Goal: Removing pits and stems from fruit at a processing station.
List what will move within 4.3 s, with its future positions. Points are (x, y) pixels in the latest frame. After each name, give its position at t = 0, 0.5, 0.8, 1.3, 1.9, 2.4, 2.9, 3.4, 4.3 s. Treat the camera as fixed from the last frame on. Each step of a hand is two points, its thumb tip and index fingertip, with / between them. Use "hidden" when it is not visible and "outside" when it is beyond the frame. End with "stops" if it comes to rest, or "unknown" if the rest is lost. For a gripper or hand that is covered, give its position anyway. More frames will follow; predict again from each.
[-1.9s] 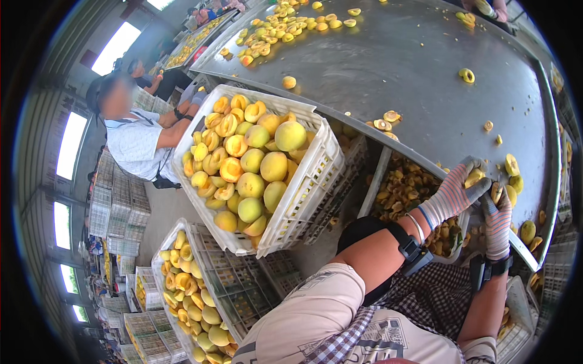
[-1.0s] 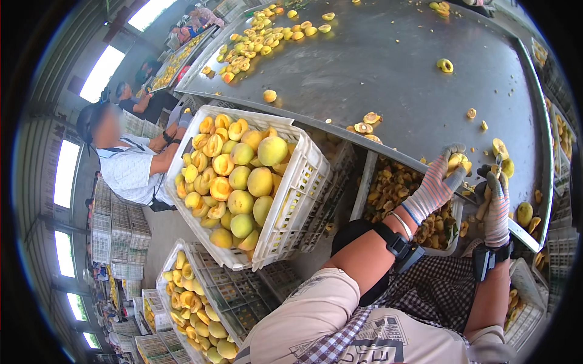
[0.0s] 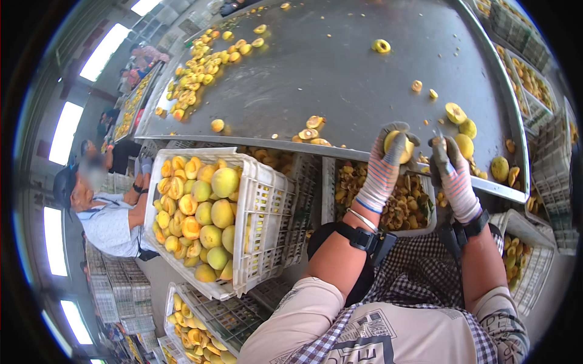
wooden-handled pitting tool: (438, 153) (409, 156) (408, 156) (404, 160) (389, 185) (384, 193) (398, 211) (398, 190) (459, 186)
yellow peach half: (398, 147) (394, 150) (399, 152) (401, 154) (386, 174) (379, 181) (380, 177) (362, 181) hidden
left hand: (398, 135)/(404, 130) (376, 133)/(400, 134) (386, 137)/(403, 137) (390, 143)/(403, 142) (390, 172)/(384, 165) (378, 171)/(382, 172) (373, 166)/(383, 168) (347, 166)/(366, 161) (392, 139)/(382, 126)
right hand: (435, 150)/(430, 143) (406, 169)/(416, 160) (409, 176)/(418, 160) (399, 178)/(411, 162) (386, 196)/(393, 179) (377, 205)/(385, 200) (394, 190)/(393, 212) (394, 199)/(398, 203) (455, 166)/(446, 165)

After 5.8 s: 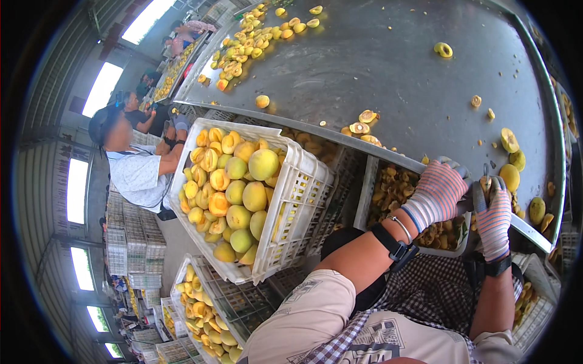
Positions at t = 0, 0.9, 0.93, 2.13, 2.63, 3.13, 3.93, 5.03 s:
wooden-handled pitting tool: (486, 185) (480, 186) (477, 186) stops
right hand: (478, 188)/(491, 177) (468, 190)/(481, 182) (468, 191)/(481, 182) (465, 191)/(478, 187) (466, 192)/(478, 184) (466, 193)/(479, 185) stops

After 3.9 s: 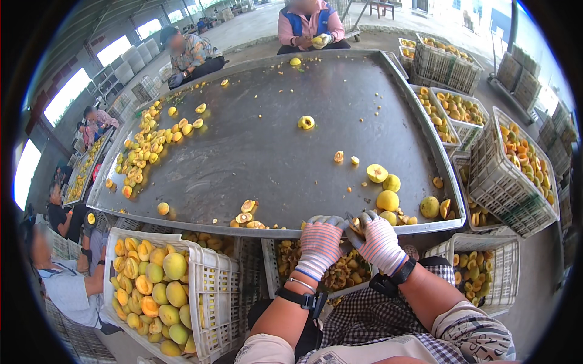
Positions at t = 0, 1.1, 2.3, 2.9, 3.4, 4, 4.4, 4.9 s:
wooden-handled pitting tool: (356, 224) (356, 224) (355, 224) (356, 224) (356, 224) (360, 221) (385, 223) (390, 221)
left hand: (345, 243)/(344, 222) (342, 245)/(344, 224) (348, 243)/(343, 224) (348, 242)/(342, 224) (347, 243)/(345, 220) (350, 246)/(349, 214) (369, 237)/(362, 214) (365, 229)/(356, 219)
right hand: (350, 233)/(362, 224) (349, 233)/(361, 224) (349, 233)/(362, 225) (350, 233)/(362, 224) (351, 234)/(361, 224) (355, 232)/(363, 217) (386, 199)/(381, 196) (391, 197)/(384, 198)

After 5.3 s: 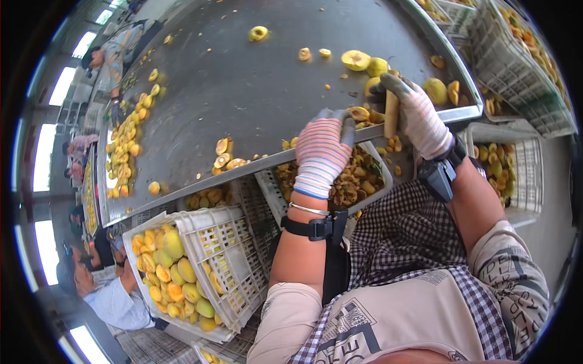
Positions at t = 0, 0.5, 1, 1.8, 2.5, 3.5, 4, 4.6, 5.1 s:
wooden-handled pitting tool: (392, 105) (414, 97) (413, 101) (403, 96) (341, 134) (322, 145) (322, 150) (323, 152) (329, 151)
greenish-yellow peach half: (387, 114) (387, 114) (391, 115) (328, 99) (293, 147) (316, 147) (317, 150) (320, 146) (323, 144)
left hand: (350, 122)/(343, 117) (353, 114)/(348, 102) (391, 124)/(381, 105) (309, 96)/(316, 88) (263, 140)/(300, 128) (295, 148)/(313, 128) (294, 151)/(314, 133) (295, 130)/(325, 133) (295, 135)/(322, 131)
right hand: (390, 75)/(378, 81) (412, 70)/(401, 74) (407, 78)/(401, 77) (390, 83)/(387, 78) (335, 146)/(340, 133) (329, 166)/(336, 152) (329, 171)/(335, 155) (322, 163)/(331, 155) (325, 162)/(324, 150)

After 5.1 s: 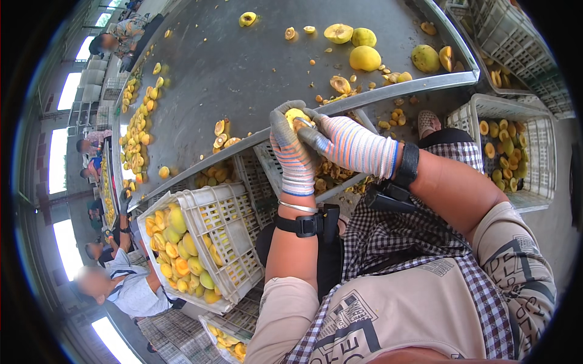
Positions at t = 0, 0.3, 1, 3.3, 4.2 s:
wooden-handled pitting tool: (310, 126) (309, 131) (335, 149) hidden hidden
large yellow peach half: (365, 58) (365, 58) (365, 58) (370, 58) (318, 154)
left hand: (271, 113)/(302, 107) (283, 112)/(304, 113) (282, 117)/(304, 109) (368, 67)/(341, 47) (286, 142)/(317, 129)
right hand: (303, 136)/(307, 125) (313, 145)/(323, 135) (317, 129)/(329, 159) (378, 148)/(376, 143) (359, 145)/(364, 132)

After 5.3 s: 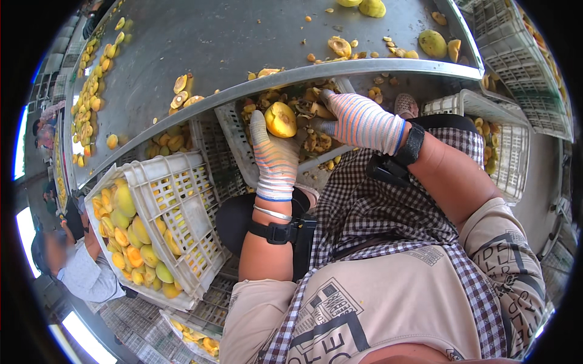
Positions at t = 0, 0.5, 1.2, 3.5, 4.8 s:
large yellow peach half: (281, 120) (280, 120) (283, 114) (294, 116) (297, 116)
left hand: (253, 110)/(274, 98) (256, 113)/(278, 107) (271, 108)/(286, 97) (287, 106)/(298, 99) (268, 100)/(301, 96)
right hand: (319, 125)/(328, 101) (328, 127)/(328, 115) (323, 127)/(325, 114) (320, 119)/(332, 108) (330, 134)/(331, 116)

